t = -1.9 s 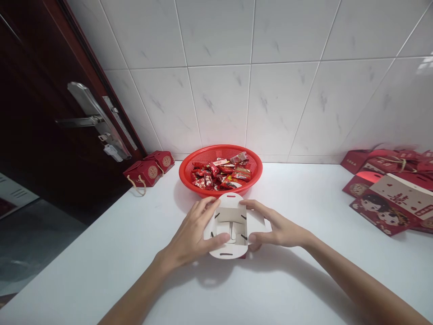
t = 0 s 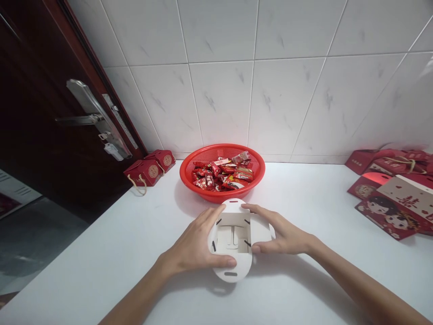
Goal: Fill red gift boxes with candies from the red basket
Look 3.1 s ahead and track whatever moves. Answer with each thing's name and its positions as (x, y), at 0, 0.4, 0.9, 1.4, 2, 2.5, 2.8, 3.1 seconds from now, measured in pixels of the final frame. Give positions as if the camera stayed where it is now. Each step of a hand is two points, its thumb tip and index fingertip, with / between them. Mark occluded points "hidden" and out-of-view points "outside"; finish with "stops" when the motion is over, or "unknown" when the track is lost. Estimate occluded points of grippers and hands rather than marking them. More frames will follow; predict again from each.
red gift box with white interior: (233, 240) (233, 231) (228, 229) stops
left hand: (235, 261)/(226, 202) (233, 241)/(222, 201) (201, 192)/(209, 185) (216, 185)/(224, 174) (223, 168)/(220, 169) (221, 162)/(218, 162) (219, 157)/(221, 150) (220, 155)/(221, 150)
right hand: (252, 250)/(240, 205) (268, 215)/(246, 197) (256, 208)/(251, 207) (252, 211)/(250, 211) (251, 212)/(250, 214) stops

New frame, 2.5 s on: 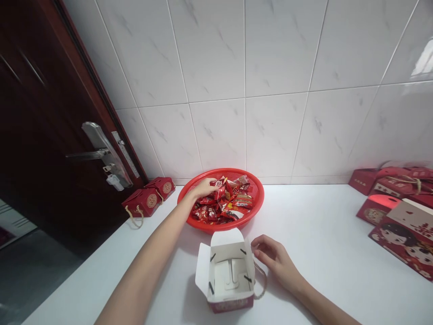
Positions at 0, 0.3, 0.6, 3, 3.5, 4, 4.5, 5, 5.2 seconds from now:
bunch of red and white wrapped candies: (219, 185) (218, 181) (216, 179) (225, 180) (230, 177) (232, 178) (231, 178) (231, 180) (236, 175)
left hand: (220, 189)/(218, 189) (219, 184)/(220, 176) (220, 182)/(221, 176) unknown
right hand: (253, 248)/(252, 250) (253, 249)/(252, 252) (252, 250)/(252, 252) (228, 179)/(229, 178) (233, 174)/(234, 173) (233, 173)/(236, 173) (225, 184)/(231, 178) (224, 186)/(229, 178) (230, 178)/(236, 173)

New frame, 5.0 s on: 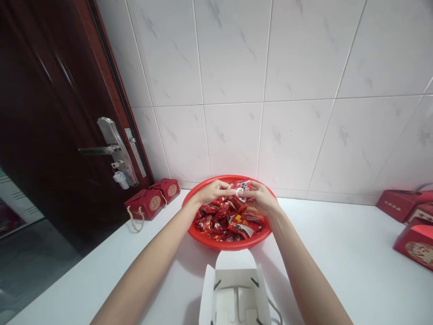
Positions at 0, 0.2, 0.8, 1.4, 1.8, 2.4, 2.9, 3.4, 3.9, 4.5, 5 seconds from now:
bunch of red and white wrapped candies: (244, 190) (250, 184) (253, 183) stops
left hand: (238, 192)/(228, 199) (238, 199)/(235, 205) (224, 215)/(230, 216) (229, 232)/(233, 221) (230, 230)/(233, 223) (226, 224)/(235, 220) (229, 197)/(231, 196) (229, 187)/(231, 184) (234, 182)/(231, 181) (236, 186)/(233, 183) (234, 175)/(235, 183)
right hand: (236, 195)/(241, 187) (243, 187)/(249, 182) (247, 184)/(251, 183) (247, 182)/(251, 181) (248, 182)/(253, 181) (248, 181)/(252, 181) (247, 182)/(251, 182) (246, 184)/(248, 183) (245, 186)/(247, 183) (247, 183)/(250, 181) (249, 180)/(252, 179)

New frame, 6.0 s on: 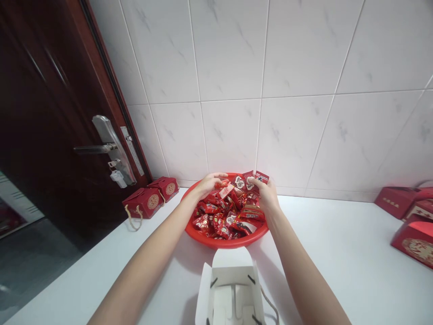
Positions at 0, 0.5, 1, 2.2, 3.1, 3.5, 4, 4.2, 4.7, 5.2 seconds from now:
left hand: (225, 184)/(227, 178) (230, 189)/(230, 179) (235, 183)/(233, 187) (228, 175)/(233, 181) (218, 208)/(224, 208) (216, 215)/(223, 210) (232, 199)/(231, 196) (235, 193)/(234, 188) (237, 192)/(233, 190) (226, 215)/(232, 206)
right hand: (247, 178)/(251, 177) (247, 178)/(251, 177) (245, 179)/(248, 178) (238, 184)/(241, 182) (244, 184)/(244, 182) (243, 185)/(245, 183) (243, 183)/(245, 181) (244, 181)/(245, 181) (238, 183)/(239, 180) (244, 177)/(248, 179)

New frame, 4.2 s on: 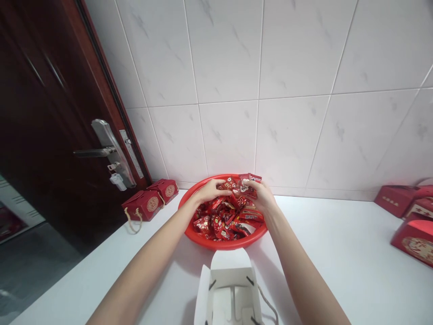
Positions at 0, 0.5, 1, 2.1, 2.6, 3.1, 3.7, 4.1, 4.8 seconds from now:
bunch of red and white wrapped candies: (247, 183) (243, 184) (248, 182) (250, 182) (249, 182) (249, 182) (243, 183) (253, 211) (250, 235)
red and orange wrapped candies: hidden hidden hidden hidden (225, 205) (227, 194) (221, 194) (222, 234) (220, 299)
left hand: (234, 194)/(233, 190) (235, 193)/(232, 191) (226, 217)/(231, 208) (222, 219)/(229, 209) (222, 212)/(226, 212) (235, 189)/(226, 194) (228, 183)/(229, 187) (237, 214)/(233, 224) (230, 281)/(217, 303)
right hand: (242, 182)/(243, 182) (236, 184)/(238, 181) (242, 178)/(246, 180) (245, 178)/(248, 181) (245, 178)/(247, 180) (246, 178)/(248, 180) (236, 181)/(235, 183) (239, 215)/(237, 208) (241, 242)/(242, 239)

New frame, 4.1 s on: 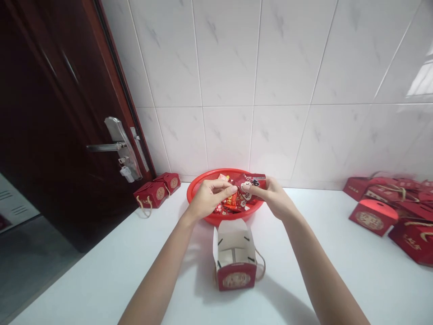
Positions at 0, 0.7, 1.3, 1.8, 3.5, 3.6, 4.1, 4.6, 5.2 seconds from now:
red gift box with white interior: (235, 257) (235, 257) (235, 257) (235, 257) (235, 263) (235, 263) (236, 267) (238, 266) (239, 263)
bunch of red and white wrapped candies: (250, 186) (248, 202) (248, 206) (245, 210) (234, 262) (234, 262) (230, 272) (232, 267) (234, 265)
red and orange wrapped candies: (230, 200) (228, 242) (229, 249) (223, 270) (223, 270) (223, 270) hidden hidden hidden
left hand: (239, 188)/(235, 197) (234, 234)/(226, 246) (237, 239)/(228, 250) (235, 218)/(230, 223) (212, 249)/(217, 250) (212, 250)/(217, 252) (213, 255)/(217, 257) (212, 254)/(214, 257) (220, 251)/(214, 256)
right hand: (242, 186)/(239, 186) (242, 205)/(242, 204) (240, 211)/(241, 209) (237, 223)/(233, 213) (247, 237)/(238, 240) (247, 237)/(242, 248) (246, 272)/(236, 279) (249, 265)/(241, 266) (256, 238)/(250, 234)

